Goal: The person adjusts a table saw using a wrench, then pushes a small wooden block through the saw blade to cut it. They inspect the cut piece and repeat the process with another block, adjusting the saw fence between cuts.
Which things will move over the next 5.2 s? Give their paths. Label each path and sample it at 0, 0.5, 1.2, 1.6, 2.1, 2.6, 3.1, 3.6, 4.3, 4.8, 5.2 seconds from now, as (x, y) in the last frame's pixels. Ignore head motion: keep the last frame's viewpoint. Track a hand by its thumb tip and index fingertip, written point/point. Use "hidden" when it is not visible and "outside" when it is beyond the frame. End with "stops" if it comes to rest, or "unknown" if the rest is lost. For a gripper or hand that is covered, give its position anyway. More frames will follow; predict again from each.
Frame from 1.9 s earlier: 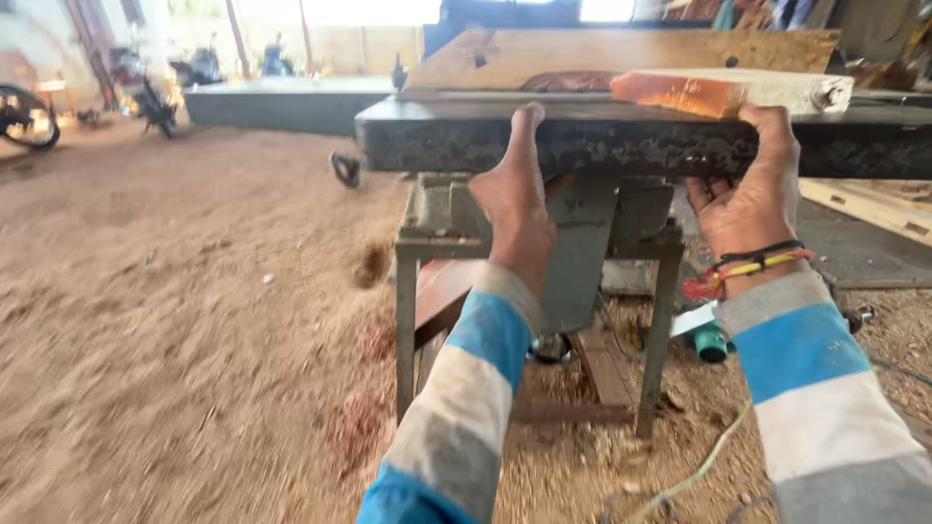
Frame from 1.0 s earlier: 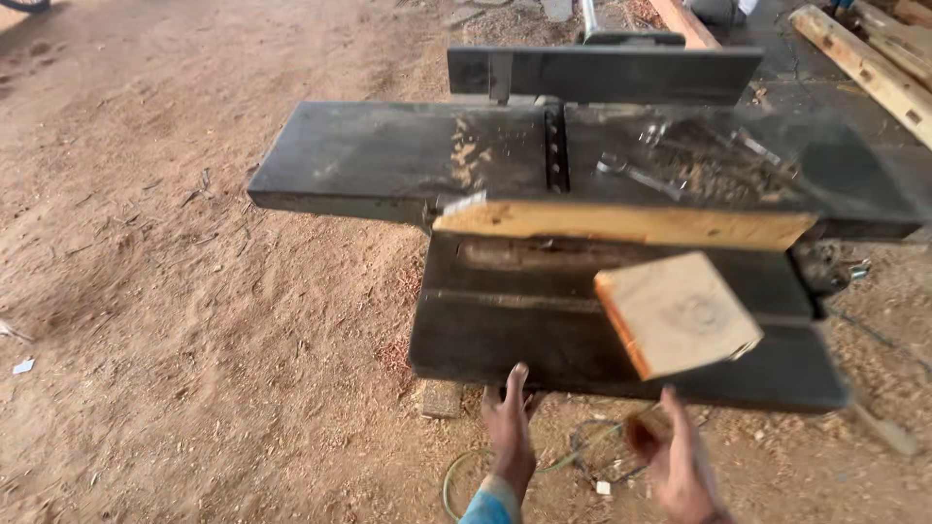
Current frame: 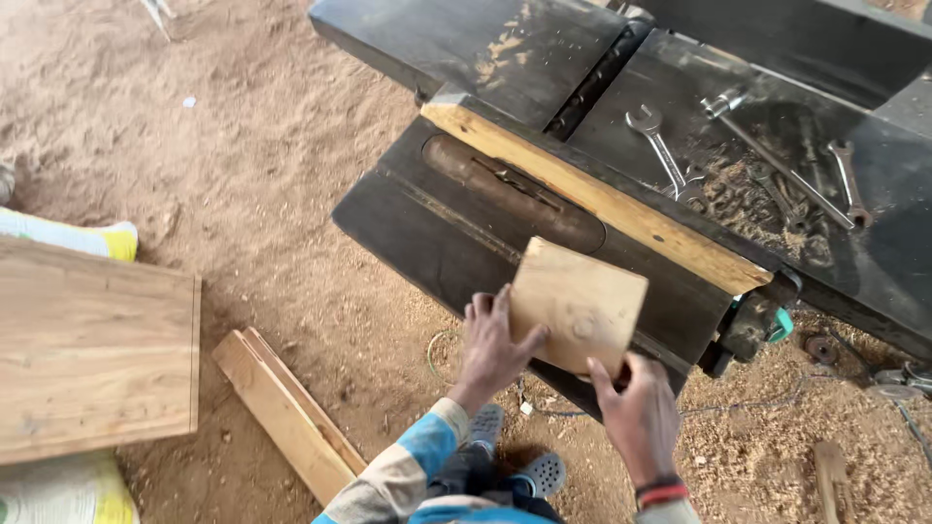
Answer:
small wooden block with orange edge: (577, 306) (594, 315) (599, 315) (603, 320) (609, 322) (608, 322) (609, 322) (612, 339) (632, 329) (654, 231) (621, 216)
left hand: (547, 326)/(501, 277) (560, 378)/(535, 289) (559, 373)/(540, 286) (559, 373)/(540, 293) (562, 375)/(544, 294) (565, 377)/(544, 295) (564, 375)/(542, 296) (571, 387)/(541, 317) (591, 364)/(558, 328) (702, 216)/(687, 265) (649, 205)/(641, 234)
right hand: (593, 364)/(627, 358) (588, 356)/(626, 300) (576, 381)/(594, 321) (574, 385)/(587, 319) (576, 384)/(591, 323) (575, 383)/(591, 325) (576, 382)/(594, 325) (577, 417)/(601, 339) (655, 364)/(642, 340) (697, 246)/(710, 217) (633, 225)/(647, 194)

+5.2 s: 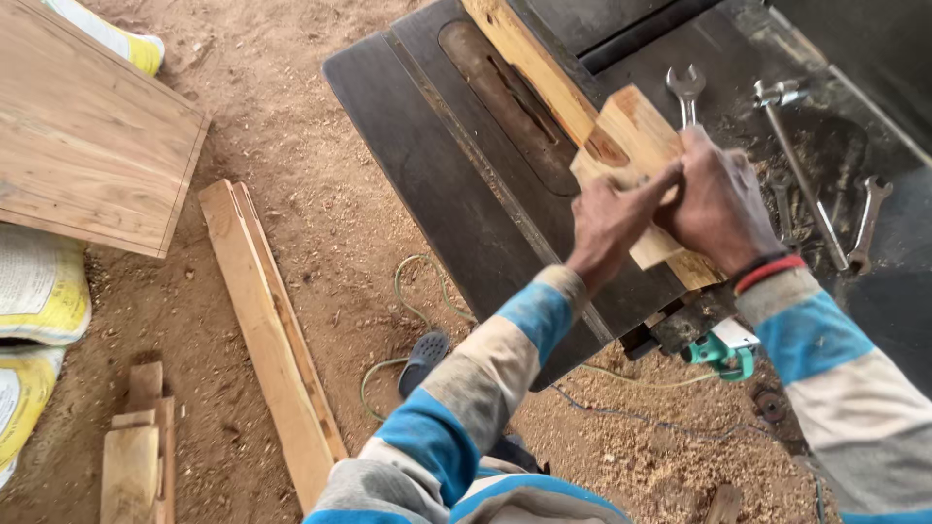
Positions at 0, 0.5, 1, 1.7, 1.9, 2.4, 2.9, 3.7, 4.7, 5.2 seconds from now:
small wooden block with orange edge: (638, 172) (592, 127) (582, 111) (578, 109) (578, 108) (577, 110) (645, 198) (681, 377) (660, 393) (665, 391)
left hand: (673, 169)/(653, 203) (626, 122)/(606, 153) (612, 106)/(592, 145) (605, 102)/(583, 142) (605, 102)/(584, 141) (603, 102)/(582, 143) (681, 211)/(641, 220) (655, 386)/(663, 280) (650, 442)/(672, 333) (652, 433)/(675, 326)
right hand: (647, 187)/(676, 156) (607, 150)/(633, 114) (600, 133)/(624, 101) (593, 131)/(615, 89) (592, 131)/(615, 92) (593, 130)/(614, 94) (662, 223)/(686, 204) (649, 383)/(689, 354) (625, 405)/(664, 384) (624, 409)/(661, 387)

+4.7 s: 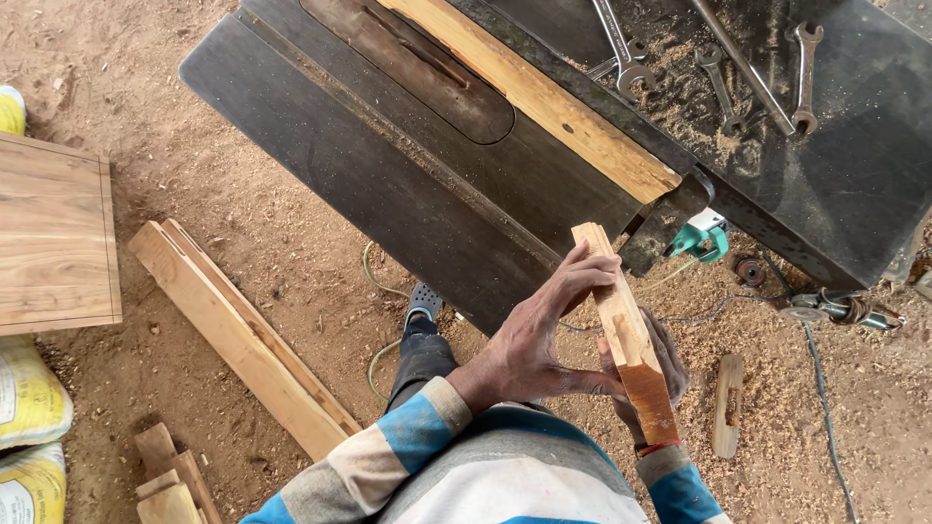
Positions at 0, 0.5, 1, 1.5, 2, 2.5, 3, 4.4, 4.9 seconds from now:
small wooden block with orange edge: (626, 332) (631, 329) (630, 331) (648, 306) (661, 263) (663, 261) (659, 255) (646, 291) (644, 290)
left hand: (619, 396)/(614, 277) (619, 386)/(618, 266) (618, 387)/(610, 272) (620, 322)/(593, 211) (600, 251)/(581, 200) (591, 254)/(576, 212) (581, 248)/(571, 207) (556, 280)/(554, 234) (555, 280)/(553, 234)
right hand: (600, 347)/(633, 314) (600, 351)/(631, 318) (602, 346)/(634, 314) (625, 317)/(647, 291) (637, 301)/(656, 268) (639, 301)/(664, 268) (637, 297)/(660, 262) (630, 308)/(648, 266) (630, 306)/(646, 266)

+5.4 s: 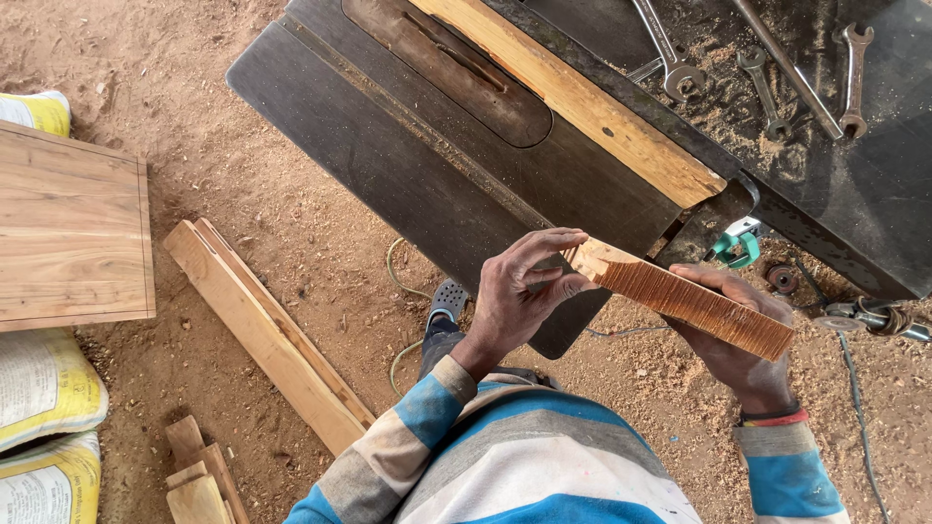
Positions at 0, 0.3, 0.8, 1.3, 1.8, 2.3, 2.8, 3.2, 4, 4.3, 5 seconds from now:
small wooden block with orange edge: (679, 298) (679, 296) (678, 289) (682, 286) (683, 277) (673, 302) (668, 307) (669, 303) (674, 300) (658, 322) (654, 311)
left hand: (589, 286)/(586, 241) (585, 282)/(585, 238) (581, 274)/(582, 233) (576, 268)/(580, 231) (574, 263)/(576, 224) (564, 272)/(570, 239) (562, 272)/(566, 240) (561, 272)/(567, 239) (565, 274)/(567, 241) (564, 291)/(570, 252) (577, 288)/(579, 247)
right hand: (661, 314)/(679, 274) (660, 312)/(679, 274) (661, 312)/(687, 276) (664, 308)/(667, 286) (663, 317)/(676, 281) (669, 326)/(683, 281) (661, 333)/(678, 284) (662, 324)/(677, 282) (660, 313)/(675, 276) (656, 334)/(672, 296) (636, 326)/(659, 290)

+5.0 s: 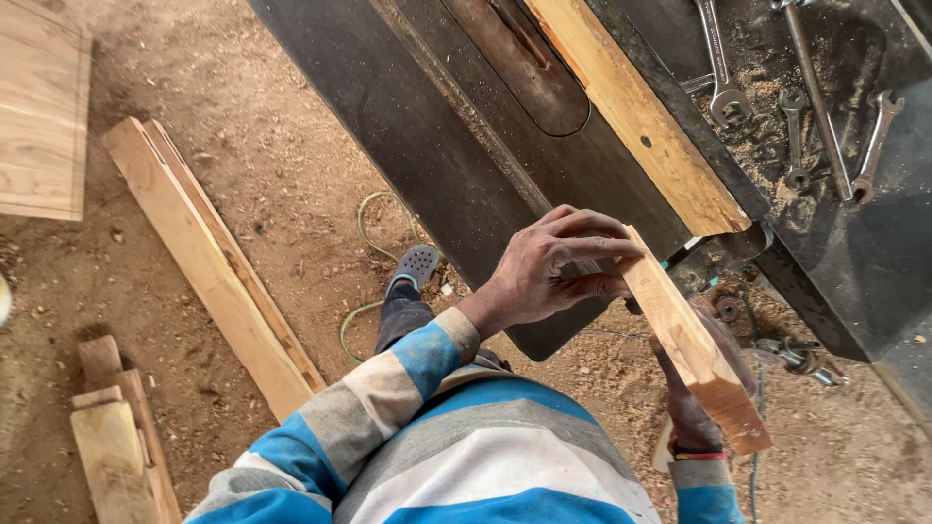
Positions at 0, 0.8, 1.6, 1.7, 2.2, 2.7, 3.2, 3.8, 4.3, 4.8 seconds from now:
small wooden block with orange edge: (690, 338) (693, 327) (699, 290) (714, 240) outside outside outside outside outside (716, 137)
left hand: (622, 296)/(639, 254) (599, 274)/(612, 237) (460, 142)/(463, 134) (424, 95)/(423, 80) (466, 2)/outside outside outside outside outside (575, 125)/(599, 138)
right hand: (655, 345)/(690, 315) (674, 335)/(701, 301) (715, 313)/(718, 243) (706, 248)/(712, 171) outside outside outside outside outside (731, 156)/(785, 136)

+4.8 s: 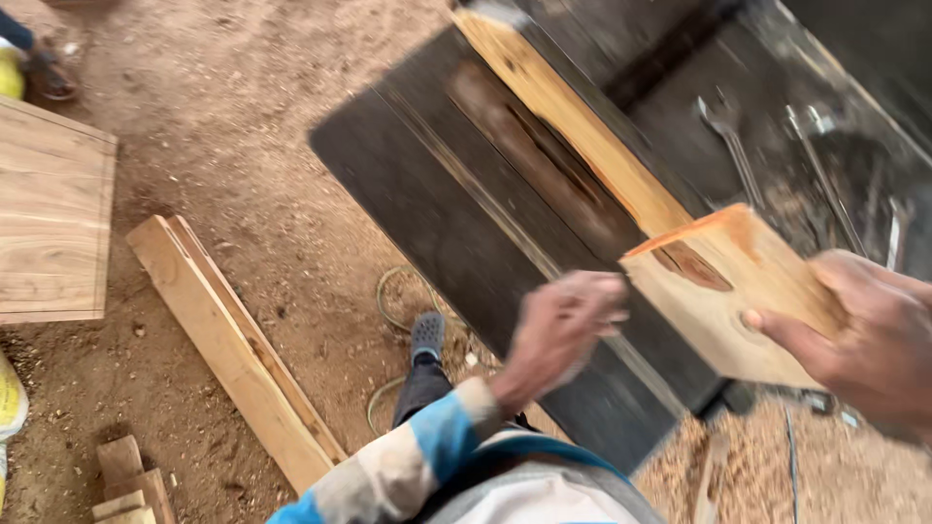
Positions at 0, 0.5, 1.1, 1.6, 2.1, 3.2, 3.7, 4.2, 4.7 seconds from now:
small wooden block with orange edge: (735, 298) (736, 306) (663, 229) (634, 198) (624, 189) (624, 181) (724, 308) (806, 369) outside
left hand: (602, 292)/(622, 296) (811, 314)/(769, 364) (712, 217)/(672, 218) (686, 191)/(658, 182) (672, 179)/(647, 173) (664, 168)/(630, 175) (773, 338)/(752, 334) (907, 399)/(853, 443) outside/(785, 452)
right hand: (756, 321)/(800, 300) (767, 351)/(801, 305) (685, 258)/(715, 210) (658, 228)/(683, 169) (645, 224)/(671, 165) (649, 210)/(669, 163) (748, 336)/(779, 310) (844, 396)/(872, 380) outside

